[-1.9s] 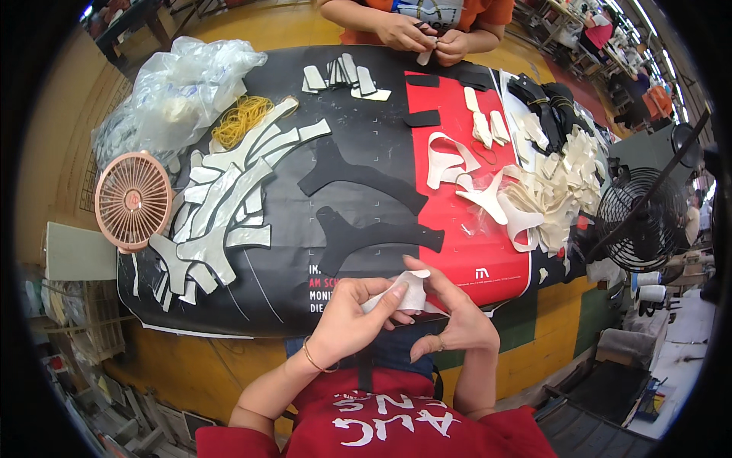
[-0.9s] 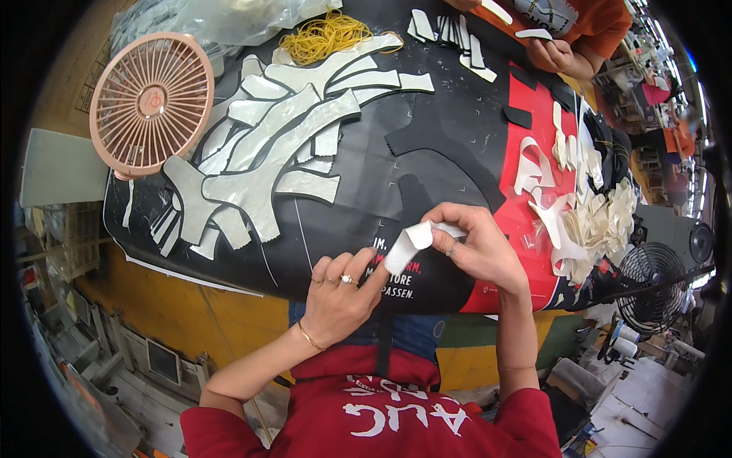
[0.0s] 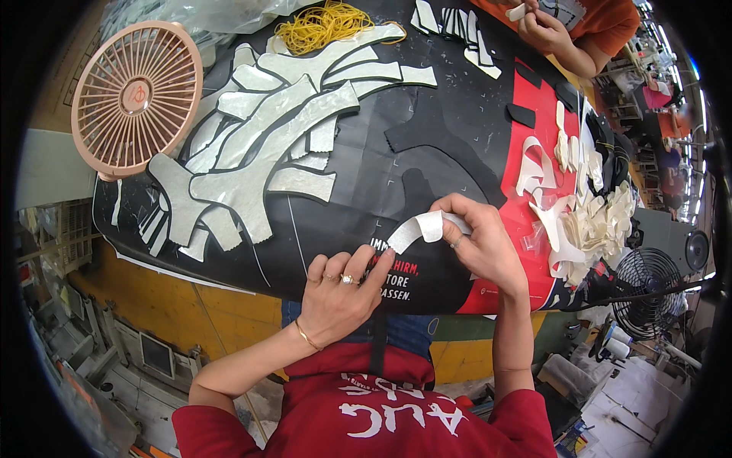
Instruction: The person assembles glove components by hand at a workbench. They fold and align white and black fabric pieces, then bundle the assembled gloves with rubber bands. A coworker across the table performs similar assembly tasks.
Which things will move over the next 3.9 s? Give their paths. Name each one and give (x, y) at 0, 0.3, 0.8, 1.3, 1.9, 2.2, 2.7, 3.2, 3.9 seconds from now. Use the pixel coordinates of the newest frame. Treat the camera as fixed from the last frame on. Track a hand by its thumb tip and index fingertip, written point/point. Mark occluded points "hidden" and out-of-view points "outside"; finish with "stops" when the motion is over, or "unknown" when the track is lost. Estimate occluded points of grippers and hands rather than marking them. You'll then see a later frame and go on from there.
white Y-shaped fabric piece: (423, 227) (421, 226) (419, 223) (425, 213) (425, 212) (431, 211) (432, 211) (440, 215) (444, 218)
left hand: (366, 282)/(389, 255) (367, 281)/(388, 254) (371, 281)/(396, 249) (368, 278)/(392, 244) (369, 283)/(391, 246) (392, 245)/(416, 216) (407, 235)/(418, 187) (398, 235)/(422, 193) (408, 253)/(433, 201)
right hand: (437, 221)/(434, 215) (435, 222)/(433, 215) (431, 220)/(432, 214) (426, 217)/(437, 211) (421, 215)/(436, 211) (426, 215)/(435, 211) (423, 214)/(433, 211) (461, 222)/(478, 230) (454, 224)/(474, 229)

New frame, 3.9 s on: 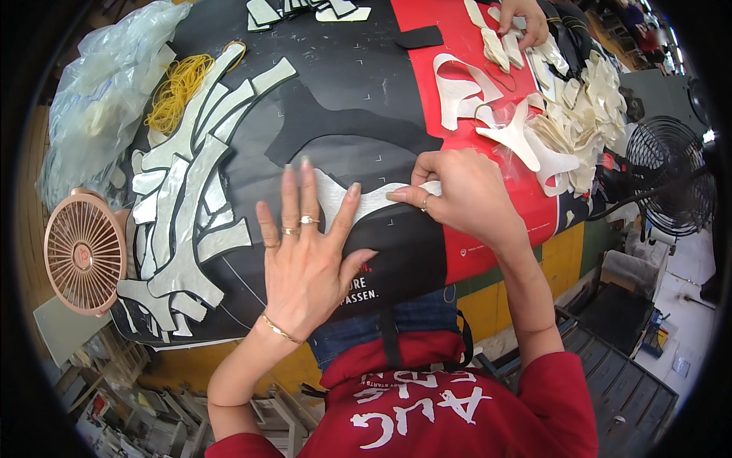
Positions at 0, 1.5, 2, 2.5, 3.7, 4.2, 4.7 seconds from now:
white Y-shaped fabric piece: (366, 204) (367, 200) (365, 241) (388, 259) (181, 274) stops
black Y-shaped fabric piece: (318, 121) (318, 121) (318, 121) (318, 121) (396, 212) (382, 207) (383, 242)
white Y-shaped fabric piece: (453, 92) (453, 92) (453, 92) (453, 92) (453, 92) (431, 98) (507, 262)
left hand: (364, 247)/(358, 187) (388, 265)/(374, 202) (380, 244)/(324, 175) (359, 213)/(310, 170) (387, 263)/(369, 212) (390, 256)/(372, 213) (470, 303)/(438, 204)
right hand: (397, 196)/(428, 187) (398, 242)/(417, 191) (385, 239)/(400, 182) (387, 224)/(400, 173) (407, 263)/(412, 224) (435, 63)/(426, 35) (509, 235)/(525, 221)

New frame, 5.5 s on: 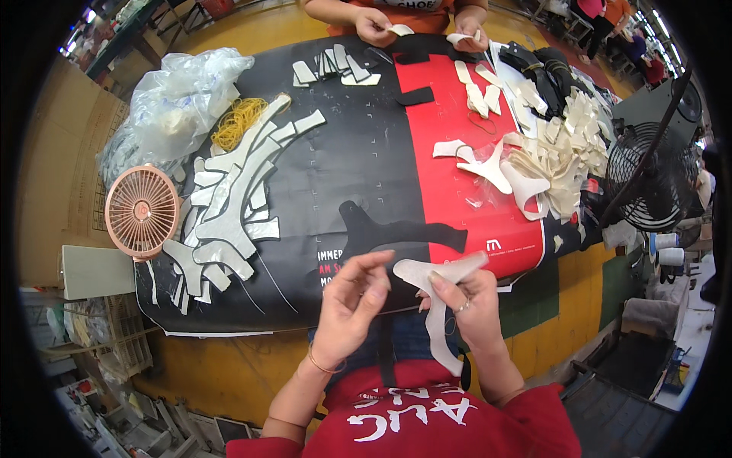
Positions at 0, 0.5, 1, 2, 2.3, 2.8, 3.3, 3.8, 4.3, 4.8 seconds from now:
white Y-shaped fabric piece: (435, 278) (429, 292) (437, 272) (426, 252) (442, 266) (410, 243) (413, 239) (414, 239) (421, 250) (454, 249)
left hand: (388, 285)/(389, 254) (382, 284)/(386, 271) (405, 314)/(418, 301) (405, 305)/(413, 290) (406, 300)/(412, 287) (400, 296)/(409, 273) (402, 295)/(408, 273) (398, 288)/(405, 272) (401, 267)/(408, 262) (432, 249)/(438, 247)
right hand: (431, 282)/(421, 275) (422, 288)/(422, 266) (444, 272)/(438, 241) (430, 308)/(429, 294) (428, 300)/(429, 296) (421, 290)/(422, 280) (422, 287)/(423, 282) (418, 285)/(418, 281) (434, 275)/(436, 275) (443, 248)/(441, 251)

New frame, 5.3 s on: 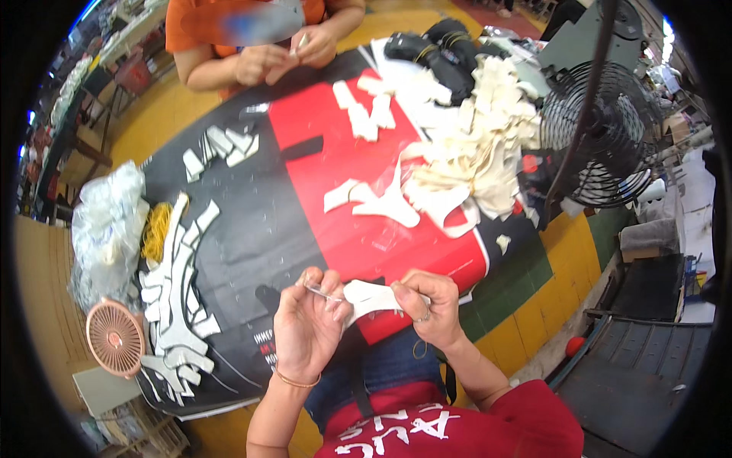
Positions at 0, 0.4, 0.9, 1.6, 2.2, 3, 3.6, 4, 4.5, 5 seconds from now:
white Y-shaped fabric piece: (372, 298) (458, 252) (524, 276) (329, 307) (299, 337) (295, 313) (295, 313) (296, 305) (299, 306) (303, 307)
clear plastic backing film: (324, 293) (320, 236) hidden hidden hidden hidden hidden hidden hidden hidden
left hand: (296, 278)/(308, 280) (211, 219)/(215, 221) (417, 176)/(413, 159) (338, 313)/(320, 266) (284, 347)/(267, 322) (285, 334)/(279, 314) (286, 324)/(276, 295) (293, 336)/(277, 295) (300, 340)/(276, 293) (297, 343)/(273, 295)
right hand: (392, 289)/(397, 302) (534, 252)/(520, 255) (530, 280)/(524, 291) (349, 357)/(363, 310) (298, 329)/(306, 321) (294, 298)/(310, 298) (291, 299)/(307, 296) (295, 310)/(312, 300) (313, 303)/(332, 292) (357, 292)/(382, 289)

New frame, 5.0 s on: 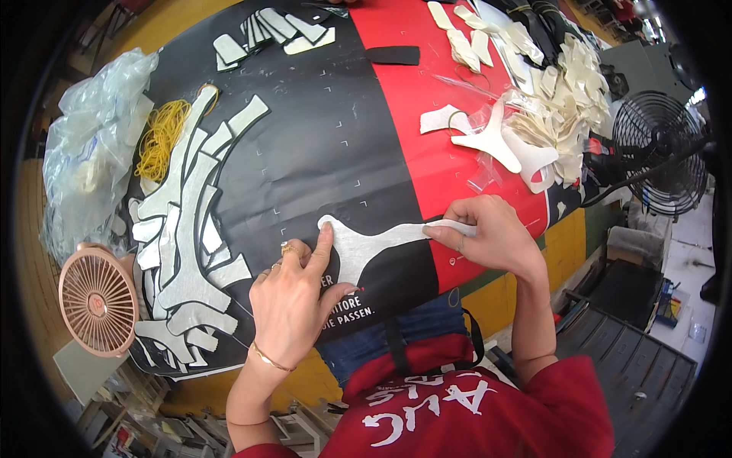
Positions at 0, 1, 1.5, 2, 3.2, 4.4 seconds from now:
black Y-shaped fabric piece: (383, 248) (383, 248) (383, 248) (383, 248) (390, 274) hidden
white Y-shaped fabric piece: (363, 246) (379, 239) (364, 249) (362, 249) (385, 274) (177, 256)
left hand: (349, 291)/(326, 228) (405, 315)/(381, 241) (437, 296)/(410, 232) (434, 295)/(406, 233) (370, 284)/(355, 273) (259, 315)/(220, 306)
right hand: (432, 233)/(454, 233) (429, 237)/(447, 236) (443, 231)/(463, 228) (451, 226)/(466, 229) (411, 285)/(420, 230) (286, 220)/(242, 188)

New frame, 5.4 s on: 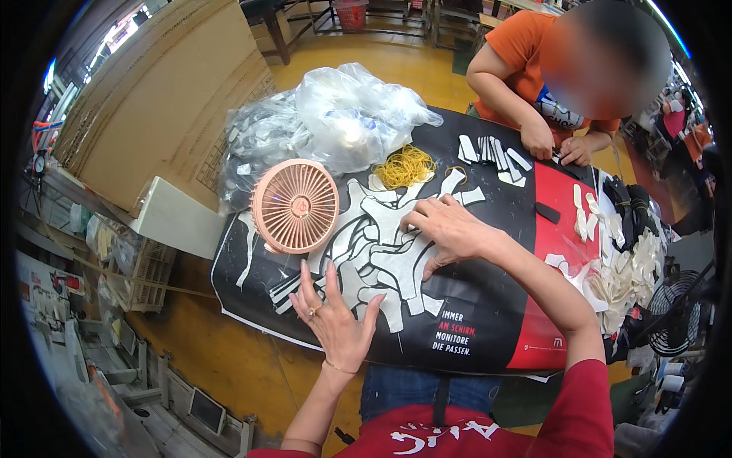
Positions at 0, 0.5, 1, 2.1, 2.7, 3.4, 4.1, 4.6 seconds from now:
white Y-shaped fabric piece: (403, 266) (427, 305) (439, 306) hidden hidden hidden hidden hidden
bunch of white-and-black Y-shaped pieces: (395, 275) (417, 313) (425, 316) (425, 324) (425, 331) (440, 338) (392, 331) (491, 362)
left hand: (377, 297)/(329, 267) (402, 333)/(358, 303) (410, 332)/(380, 301) (404, 328)/(381, 295) (410, 334)/(399, 311) (422, 337)/(417, 326) (378, 336)/(370, 318) (448, 316)/(436, 294)
right hand: (431, 275)/(409, 226) (453, 302)/(440, 271) (450, 313)/(455, 291) (444, 342)/(447, 314) (435, 338)/(442, 315) (451, 347)/(453, 326) (405, 336)/(401, 316) (506, 366)/(496, 348)

